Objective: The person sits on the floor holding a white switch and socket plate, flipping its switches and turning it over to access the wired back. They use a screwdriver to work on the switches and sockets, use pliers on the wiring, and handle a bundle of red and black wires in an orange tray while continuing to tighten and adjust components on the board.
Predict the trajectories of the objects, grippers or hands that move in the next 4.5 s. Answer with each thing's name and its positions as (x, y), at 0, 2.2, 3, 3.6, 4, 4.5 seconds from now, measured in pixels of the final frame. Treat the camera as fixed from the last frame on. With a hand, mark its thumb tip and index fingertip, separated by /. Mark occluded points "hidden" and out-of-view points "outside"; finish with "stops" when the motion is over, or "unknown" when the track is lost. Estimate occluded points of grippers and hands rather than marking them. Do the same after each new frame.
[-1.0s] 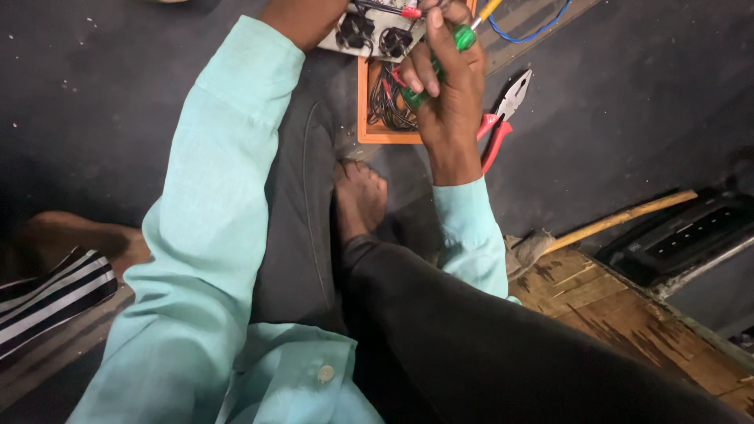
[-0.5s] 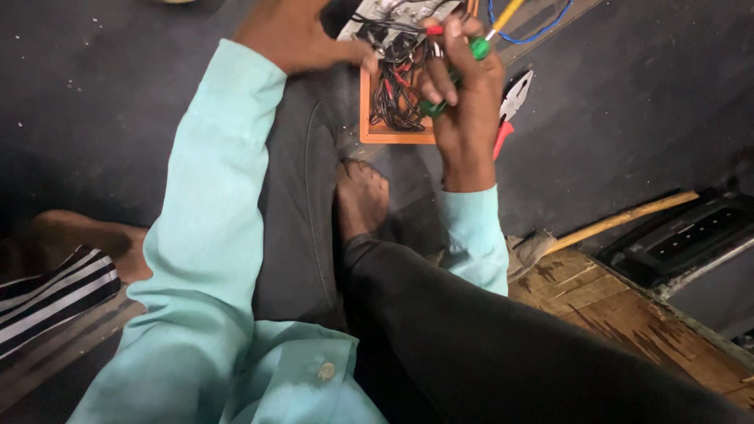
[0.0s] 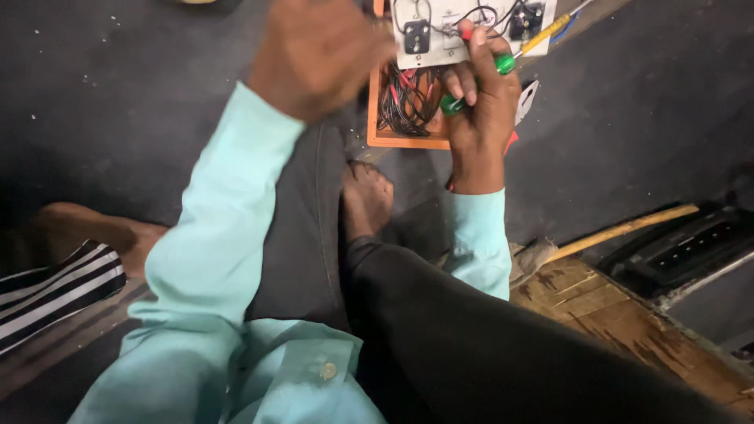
white switch and socket plate: (469, 28) (477, 51) (482, 59) (469, 62) (482, 51) (484, 46)
green-handled screwdriver with yellow shaft: (509, 61) (504, 81) (511, 120) (494, 117) (519, 111) (500, 118)
left hand: (378, 64)/(375, 56) (460, 25)/(466, 28) (461, 52)/(454, 53) (463, 51)/(444, 45) (458, 53)/(437, 45) (457, 53)/(435, 44)
right hand: (487, 38)/(491, 42) (461, 84)/(484, 93) (480, 125)/(482, 132) (477, 135)/(492, 123) (509, 140)/(533, 116) (499, 148)/(519, 121)

